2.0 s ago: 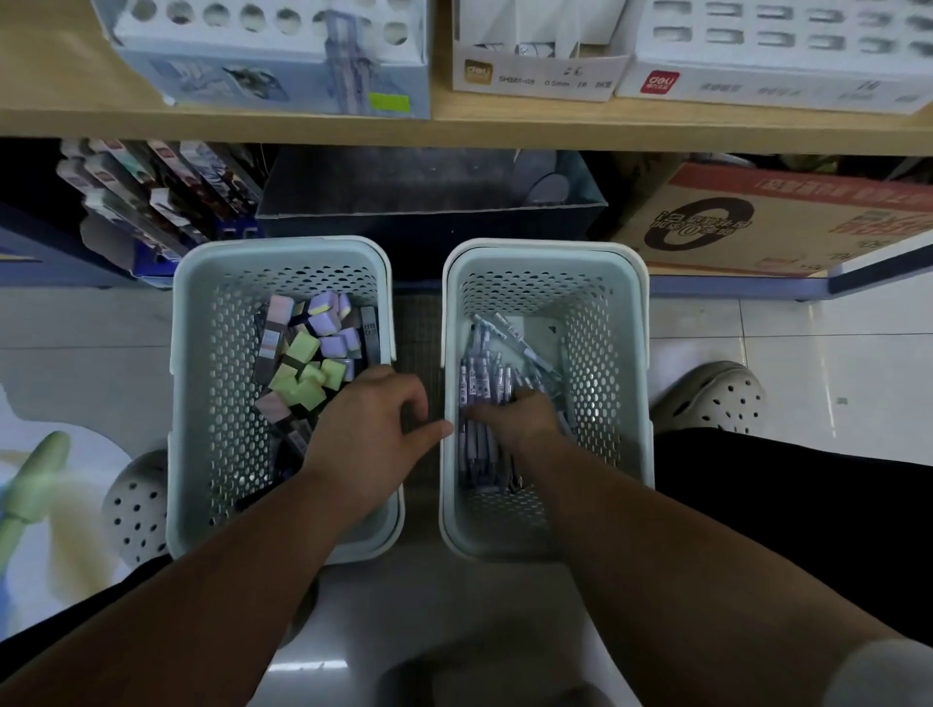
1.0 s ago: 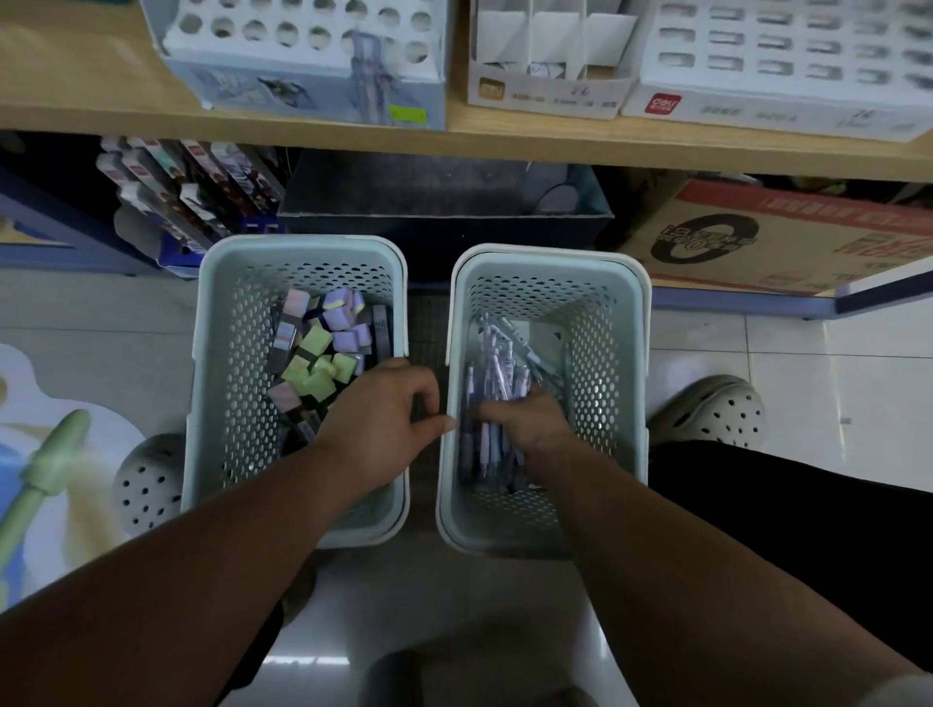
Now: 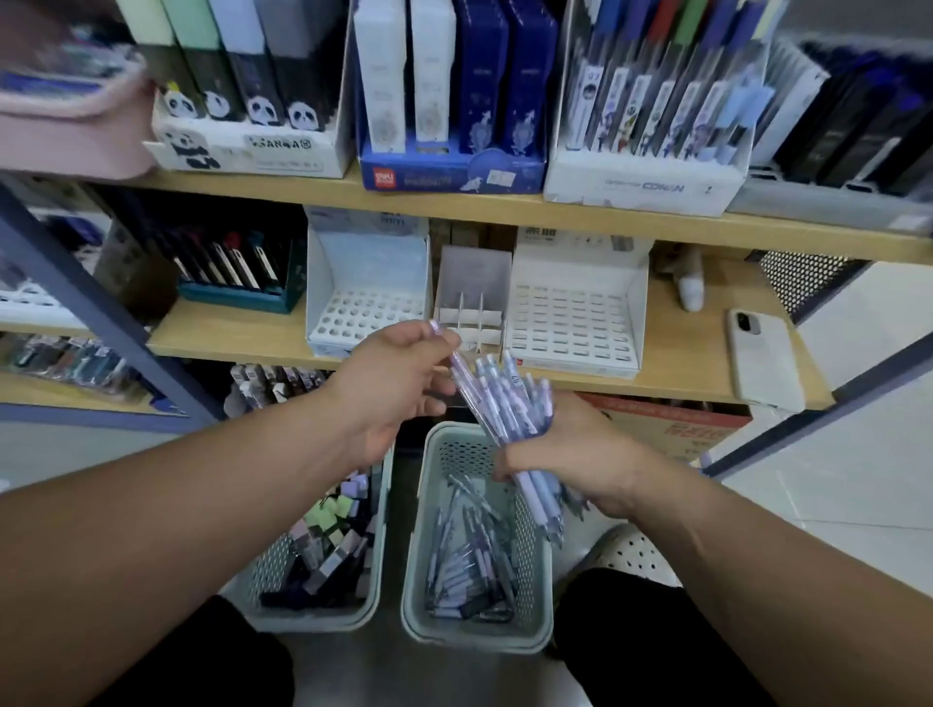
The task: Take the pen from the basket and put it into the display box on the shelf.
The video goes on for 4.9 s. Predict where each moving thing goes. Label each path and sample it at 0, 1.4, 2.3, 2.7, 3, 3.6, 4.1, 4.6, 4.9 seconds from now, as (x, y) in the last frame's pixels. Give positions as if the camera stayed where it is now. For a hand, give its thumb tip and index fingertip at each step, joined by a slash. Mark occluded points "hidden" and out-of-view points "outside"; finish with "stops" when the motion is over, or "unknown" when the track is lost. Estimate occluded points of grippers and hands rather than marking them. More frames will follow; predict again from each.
bunch of pastel pens: (525, 440) (431, 349) (461, 361) (468, 351) (457, 351) (458, 348) (454, 347) (444, 346) (422, 352)
lilac grip pen: (464, 373) (295, 297) (295, 356) (273, 332) (286, 285) (303, 281) (318, 279) (318, 284) (307, 267)
left hand: (457, 339)/(461, 351) (255, 256)/(264, 267) (293, 299)/(299, 295) (263, 274)/(285, 287) (267, 261)/(288, 261) (290, 259)/(301, 281) (311, 262)/(312, 260) (315, 245)/(295, 248) (387, 290)/(393, 298)
right hand: (501, 471)/(507, 454) (395, 363)/(402, 353) (430, 372)/(436, 366) (436, 356)/(445, 344) (422, 354)/(432, 343) (425, 352)/(437, 331) (418, 353)/(429, 338) (407, 353)/(421, 344) (384, 365)/(394, 357)

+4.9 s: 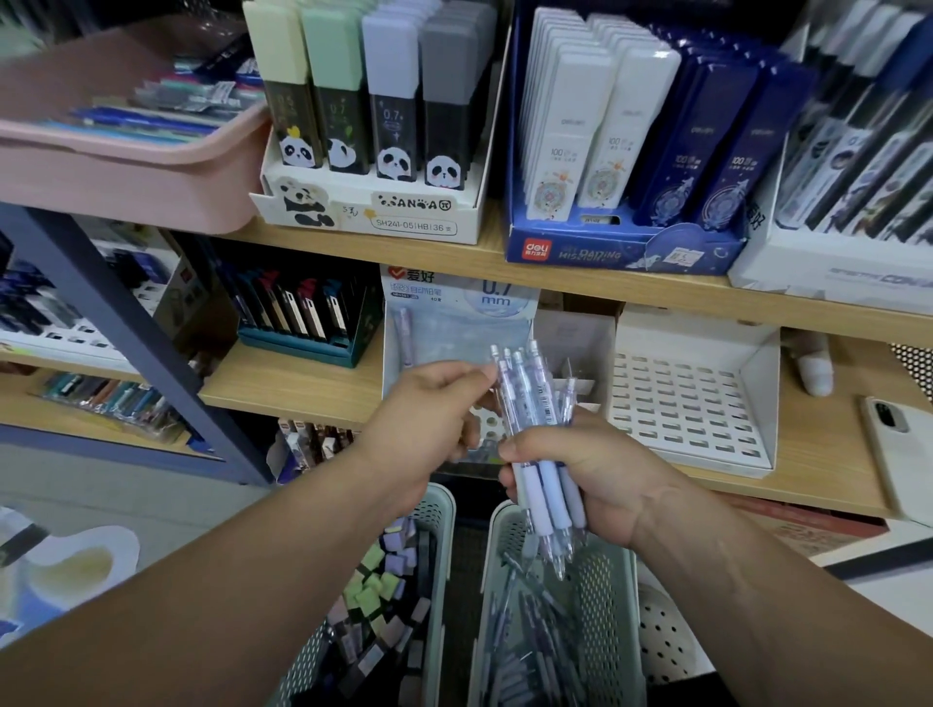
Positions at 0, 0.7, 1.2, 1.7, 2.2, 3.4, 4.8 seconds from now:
bunch of pastel pens: (538, 449) (547, 450) (562, 452) (566, 445) (564, 448) (510, 449) (533, 448)
pale pastel pen: hidden (433, 373) (408, 344) (418, 342) hidden (422, 336) (422, 336)
lilac grip pen: hidden hidden hidden hidden hidden (456, 418) (404, 356)
left hand: (496, 368)/(502, 376) (407, 332)/(409, 335) (398, 327)/(400, 325) (414, 326)/(411, 325) (471, 329)/(458, 347) (456, 371)/(459, 366) (395, 346)/(399, 347)
right hand: (492, 464)/(499, 450) (499, 447)/(506, 439) (517, 449)/(524, 438) (521, 442)/(526, 433) (517, 450)/(524, 440) (463, 443)/(473, 427) (485, 438)/(490, 416)

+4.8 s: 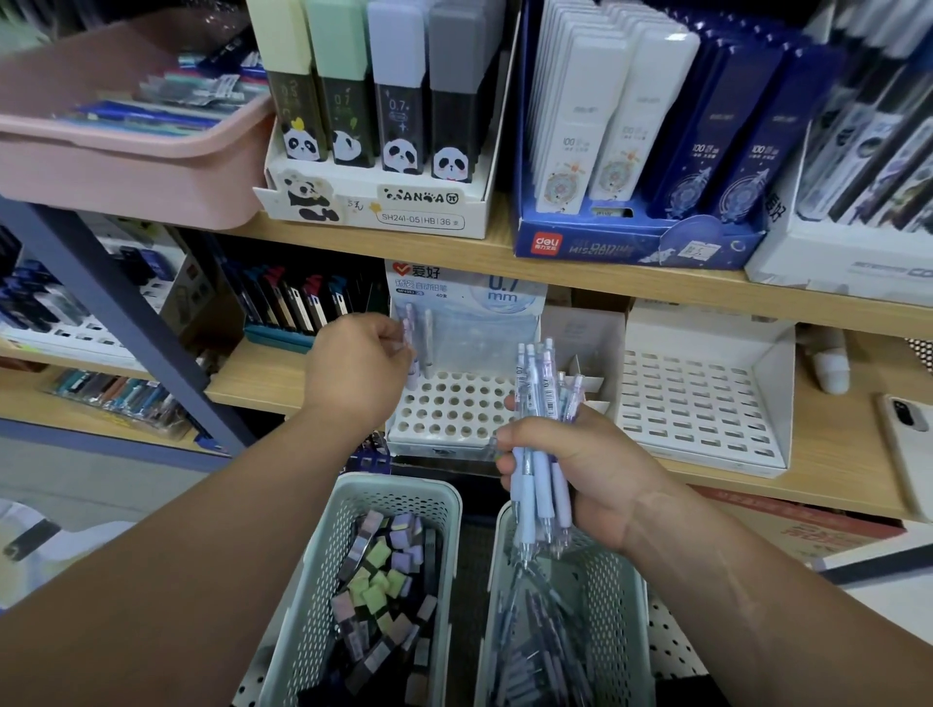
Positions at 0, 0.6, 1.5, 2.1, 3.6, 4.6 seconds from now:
bunch of pastel pens: (541, 448) (534, 459) (536, 452) (558, 441) (572, 446) (546, 440)
lilac grip pen: (410, 354) (406, 333) stops
light blue grip pen: hidden hidden (476, 419) (459, 391) (440, 331) (438, 332)
left hand: (401, 344)/(404, 344) (506, 377)/(506, 369) (470, 366)/(460, 360) (443, 342)/(433, 340) (449, 324)/(451, 308) (484, 363)/(489, 364)
right hand: (492, 438)/(496, 415) (489, 459)/(488, 441) (485, 438)/(499, 425) (520, 423)/(532, 410) (523, 432)/(527, 414) (492, 411)/(488, 401)

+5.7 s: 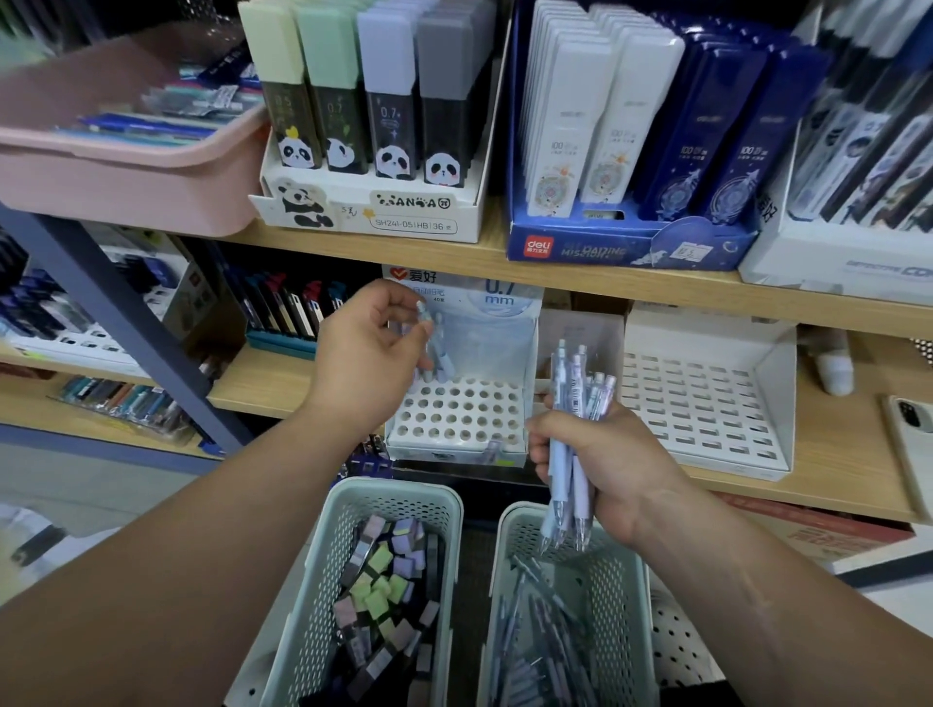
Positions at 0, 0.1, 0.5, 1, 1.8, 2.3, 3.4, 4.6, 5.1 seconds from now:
bunch of pastel pens: (574, 445) (579, 445) (585, 443) (587, 444) (545, 463) (571, 462) (582, 454) (553, 451) (576, 450)
light blue grip pen: (434, 344) (441, 346) (452, 348) stops
light blue grip pen: hidden hidden hidden hidden (482, 405) (430, 364) hidden hidden hidden
left hand: (423, 324)/(419, 312) (431, 324)/(429, 313) (447, 334)/(438, 303) (448, 341)/(454, 318) (449, 355)/(458, 368) (415, 328)/(413, 344) (508, 346)/(490, 375) (387, 327)/(398, 327) (410, 336)/(419, 326)
right hand: (525, 424)/(533, 414) (530, 426)/(536, 412) (538, 428)/(542, 417) (541, 435)/(541, 409) (494, 455)/(493, 427) (517, 459)/(524, 431) (524, 445)/(533, 421) (510, 400)/(516, 403) (531, 401)/(536, 404)

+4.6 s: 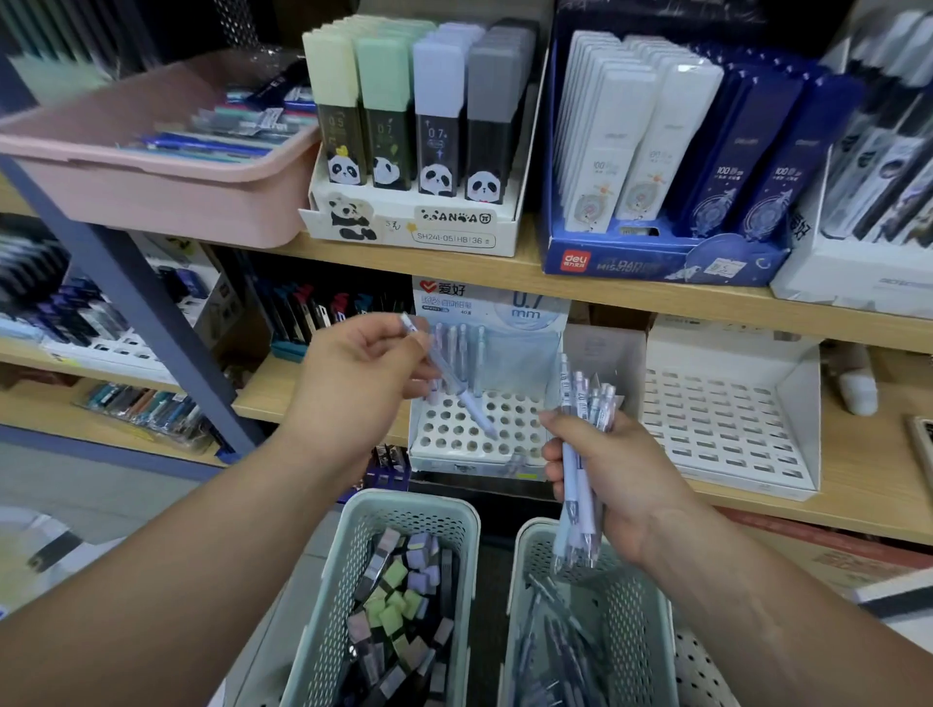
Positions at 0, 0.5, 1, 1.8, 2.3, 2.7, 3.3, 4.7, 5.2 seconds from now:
bunch of pastel pens: (580, 464) (603, 463) (608, 463) (573, 484) (557, 481) (600, 477) (617, 475) (547, 489) (530, 488)
light blue grip pen: hidden hidden hidden (537, 453) (493, 435) (507, 396) (459, 380) hidden hidden
lilac grip pen: hidden hidden hidden hidden hidden hidden hidden (488, 435) (452, 402)
left hand: (420, 338)/(431, 337) (439, 348)/(447, 338) (457, 359)/(460, 356) (516, 378)/(514, 388) (461, 370)/(462, 377) (459, 348)/(466, 351) (442, 341)/(440, 363) (440, 373)/(449, 389) (414, 354)/(424, 357)
right hand: (538, 412)/(543, 415) (559, 414)/(562, 417) (562, 413)/(563, 419) (511, 434)/(521, 436) (499, 443)/(512, 442) (551, 427)/(552, 425) (563, 426)/(571, 426) (487, 419)/(495, 439) (485, 400)/(486, 427)

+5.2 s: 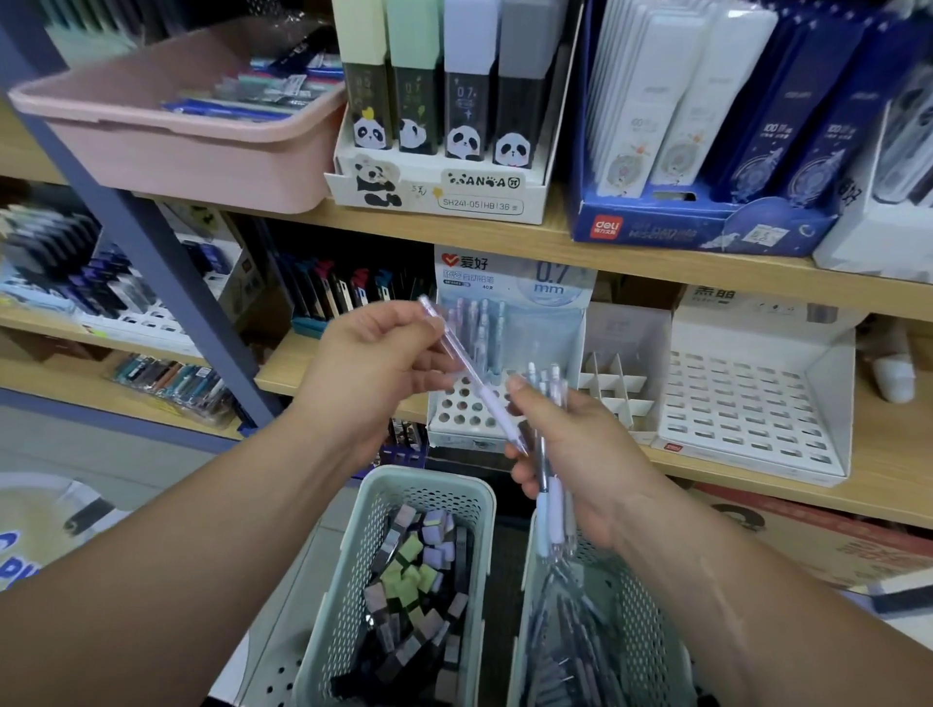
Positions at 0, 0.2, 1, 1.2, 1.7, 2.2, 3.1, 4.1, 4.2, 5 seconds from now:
bunch of pastel pens: (551, 462) (592, 454) (615, 452) (597, 446) (576, 471) (572, 483) (630, 472) (637, 454) (635, 445) (569, 485)
lilac grip pen: (474, 375) (431, 354) (453, 355) hidden hidden hidden hidden hidden hidden hidden
light blue grip pen: hidden hidden hidden hidden (548, 438) (515, 408) (475, 367) (482, 376) (482, 376) hidden
left hand: (436, 326)/(446, 329) (409, 316)/(412, 316) (452, 341)/(437, 331) (525, 338)/(508, 350) (532, 367)/(536, 380) (477, 332)/(486, 341) (464, 319)/(458, 327) (475, 349)/(467, 357) (473, 351)/(465, 359) (554, 408)/(540, 399)
right hand: (507, 373)/(507, 401) (553, 370)/(551, 388) (582, 359)/(571, 396) (580, 351)/(561, 379) (524, 387)/(503, 411) (520, 407)/(518, 424) (587, 397)/(581, 405) (615, 371)/(609, 394) (625, 355)/(617, 383) (506, 415)/(494, 424)

